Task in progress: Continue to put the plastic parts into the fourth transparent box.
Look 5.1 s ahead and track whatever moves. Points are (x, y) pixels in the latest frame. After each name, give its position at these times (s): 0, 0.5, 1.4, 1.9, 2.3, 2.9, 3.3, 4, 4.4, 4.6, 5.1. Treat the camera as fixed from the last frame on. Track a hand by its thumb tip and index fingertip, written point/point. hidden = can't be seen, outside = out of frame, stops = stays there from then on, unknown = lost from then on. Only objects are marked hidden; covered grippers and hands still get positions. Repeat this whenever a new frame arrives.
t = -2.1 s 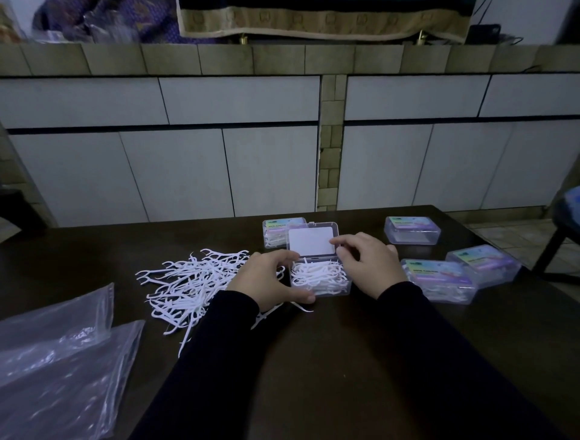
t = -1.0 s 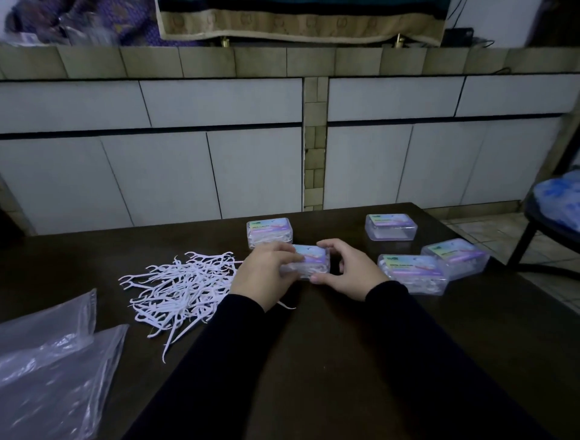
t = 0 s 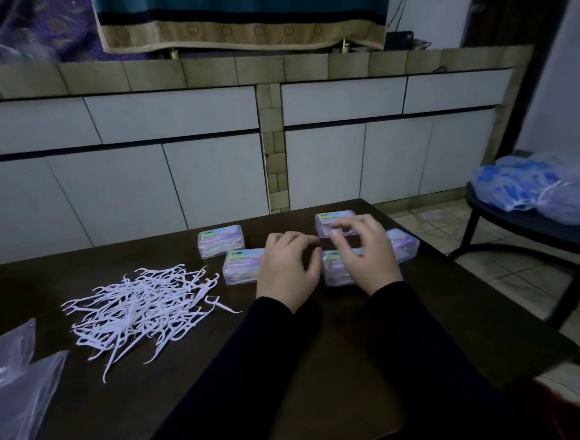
clear hinged box with pastel label: (399, 246) (392, 246) (282, 249) (254, 265) (261, 278) (267, 276) (269, 278) (257, 277) (263, 275) (264, 274) (259, 277)
left hand: (318, 248)/(316, 236) (398, 254)/(378, 234) (278, 261)/(272, 228) (245, 268)/(248, 250) (262, 283)/(257, 252) (274, 274)/(259, 259) (268, 266)/(263, 249) (222, 252)/(218, 247) (233, 259)/(239, 261) (234, 259)/(236, 250) (228, 262)/(231, 261)
right hand: (333, 230)/(329, 224) (399, 260)/(418, 235) (287, 265)/(301, 231) (252, 275)/(273, 249) (254, 298)/(274, 247) (254, 299)/(272, 260) (257, 301)/(273, 257) (254, 299)/(273, 257) (255, 295)/(277, 256) (255, 296)/(277, 257) (246, 296)/(272, 244)

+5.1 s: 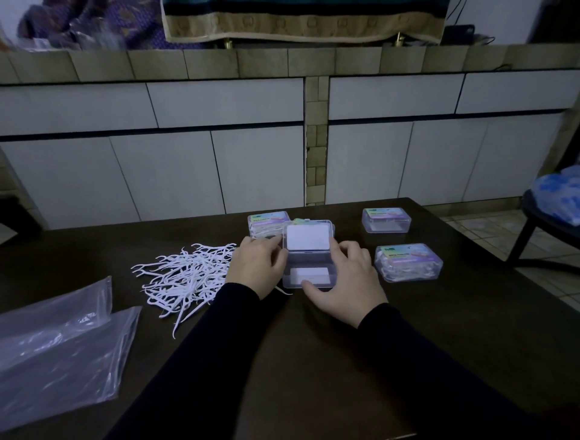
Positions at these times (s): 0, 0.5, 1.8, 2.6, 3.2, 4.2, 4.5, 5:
small bunch of white floss picks: hidden hidden hidden hidden hidden (181, 258) (182, 256) (187, 236)
small bunch of white floss picks: hidden hidden hidden hidden hidden (221, 266) (220, 261) (216, 240)
left hand: (283, 245)/(284, 244) (165, 247)/(176, 238) (178, 273)/(191, 252) (173, 274)/(183, 261) (174, 278)/(181, 262) (177, 262)/(174, 257) (177, 262)/(174, 257) (180, 243)/(180, 240)
right hand: (300, 278)/(326, 231) (219, 259)/(224, 240) (193, 254)/(200, 241) (177, 258)/(200, 245) (210, 266)/(212, 252) (219, 264)/(224, 255) (220, 258)/(227, 255) (222, 229)/(225, 231)

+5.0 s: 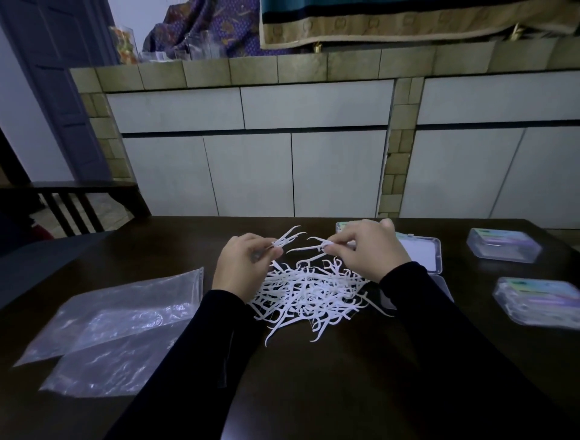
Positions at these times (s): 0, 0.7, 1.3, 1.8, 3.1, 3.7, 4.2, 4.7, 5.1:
clear hinged box with pastel label: (422, 274) (422, 274) (422, 274) (418, 283) (420, 285) (423, 285) (427, 285) (429, 286) (433, 277)
small bunch of white floss picks: (285, 239) (385, 221) (371, 224) (377, 220) (405, 289) hidden hidden hidden hidden
small bunch of white floss picks: (317, 247) (401, 265) (393, 283) (410, 296) (410, 296) hidden hidden hidden hidden
left hand: (280, 245)/(278, 241) (382, 232)/(380, 231) (370, 235)/(371, 233) (376, 231)/(379, 232) (388, 260)/(384, 266) (404, 286)/(414, 296) (400, 277)/(414, 283) (369, 269)/(391, 273) (319, 283)/(331, 271)
right hand: (322, 235)/(322, 238) (410, 261)/(409, 257) (396, 287)/(399, 273) (416, 301)/(421, 269) (415, 308)/(417, 268) (415, 308)/(415, 269) (416, 308)/(415, 268) (409, 307)/(417, 254) (361, 284)/(351, 269)

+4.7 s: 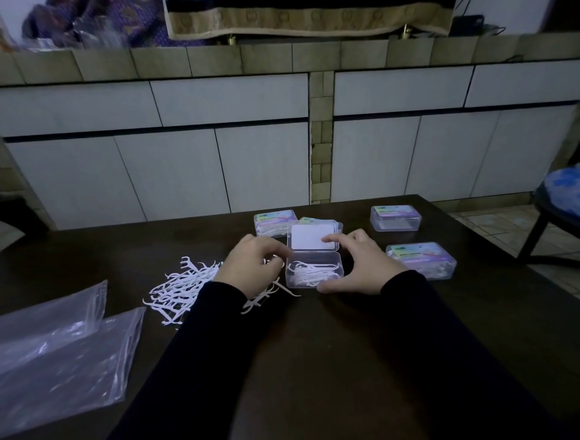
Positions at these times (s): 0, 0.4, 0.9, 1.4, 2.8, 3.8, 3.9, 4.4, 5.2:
clear hinged box with pastel label: (314, 262) (304, 254) (304, 254) (304, 254) (304, 254) (304, 254) (304, 254) (311, 259) (311, 260)
tangled bunch of white floss picks: hidden hidden hidden (254, 262) (265, 229) (316, 269) stops
few white floss picks: hidden hidden hidden (235, 273) (226, 237) (296, 229) (297, 231) (308, 263) (310, 263)
left hand: (276, 255)/(296, 256) (230, 277)/(242, 263) (226, 274)/(232, 270) (229, 272)/(246, 254) (216, 240)/(220, 239) (287, 234)/(288, 229) (287, 234)/(288, 230) (305, 255)/(308, 245) (305, 256)/(306, 257)
right hand: (314, 284)/(321, 235) (269, 270)/(261, 258) (250, 270)/(245, 256) (254, 255)/(247, 251) (277, 225)/(275, 214) (315, 246)/(313, 244) (316, 248)/(321, 243) (319, 282)/(321, 245) (319, 282)/(320, 244)

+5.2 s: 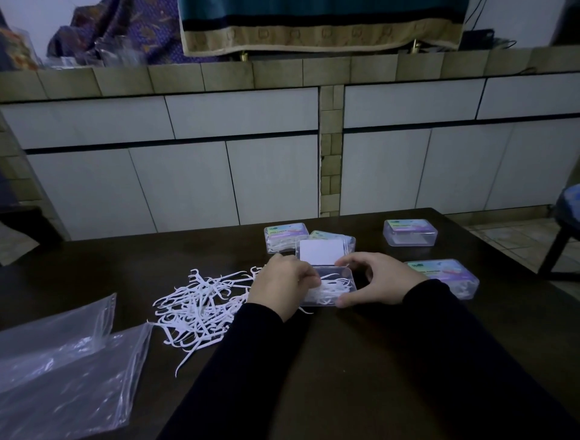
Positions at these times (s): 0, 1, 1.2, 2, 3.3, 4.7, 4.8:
small bunch of white floss picks: hidden hidden hidden hidden (263, 277) (328, 276) (330, 279)
few white floss picks: hidden hidden hidden hidden (243, 278) (315, 245) (316, 248)
left hand: (317, 272)/(318, 273) (333, 273)/(329, 278) (319, 263)/(316, 266) (283, 327)/(267, 286) (244, 272)/(240, 280) (315, 245)/(315, 247) (316, 249)/(313, 251)
right hand: (332, 299)/(332, 259) (336, 294)/(338, 257) (333, 294)/(336, 257) (296, 300)/(274, 276) (259, 267)/(258, 266) (322, 274)/(325, 264) (332, 274)/(331, 257)

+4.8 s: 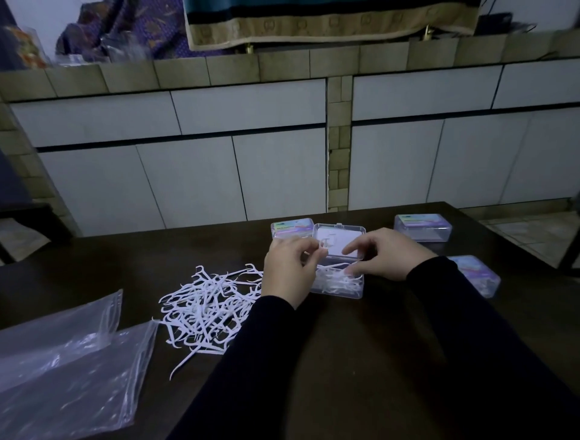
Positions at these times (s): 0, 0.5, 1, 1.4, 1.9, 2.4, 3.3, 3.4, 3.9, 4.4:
clear hinged box with pastel label: (338, 269) (335, 269) (326, 276) stops
few white floss picks: (324, 244) (342, 269) (341, 279) (340, 278) (328, 283) hidden hidden hidden hidden hidden
left hand: (324, 245)/(321, 247) (350, 263)/(347, 255) (340, 277)/(350, 271) (335, 271)/(335, 269) (322, 281)/(320, 278) (344, 279)/(349, 265) (334, 279)/(325, 275) (331, 282)/(324, 279) (319, 275)/(320, 274) (311, 262)/(312, 266)
right hand: (341, 271)/(339, 253) (348, 293)/(345, 254) (344, 298)/(334, 261) (345, 299)/(334, 261) (344, 298)/(335, 261) (344, 299)/(336, 261) (343, 299)/(336, 262) (343, 299)/(336, 262) (344, 297)/(337, 260) (337, 301)/(338, 249)

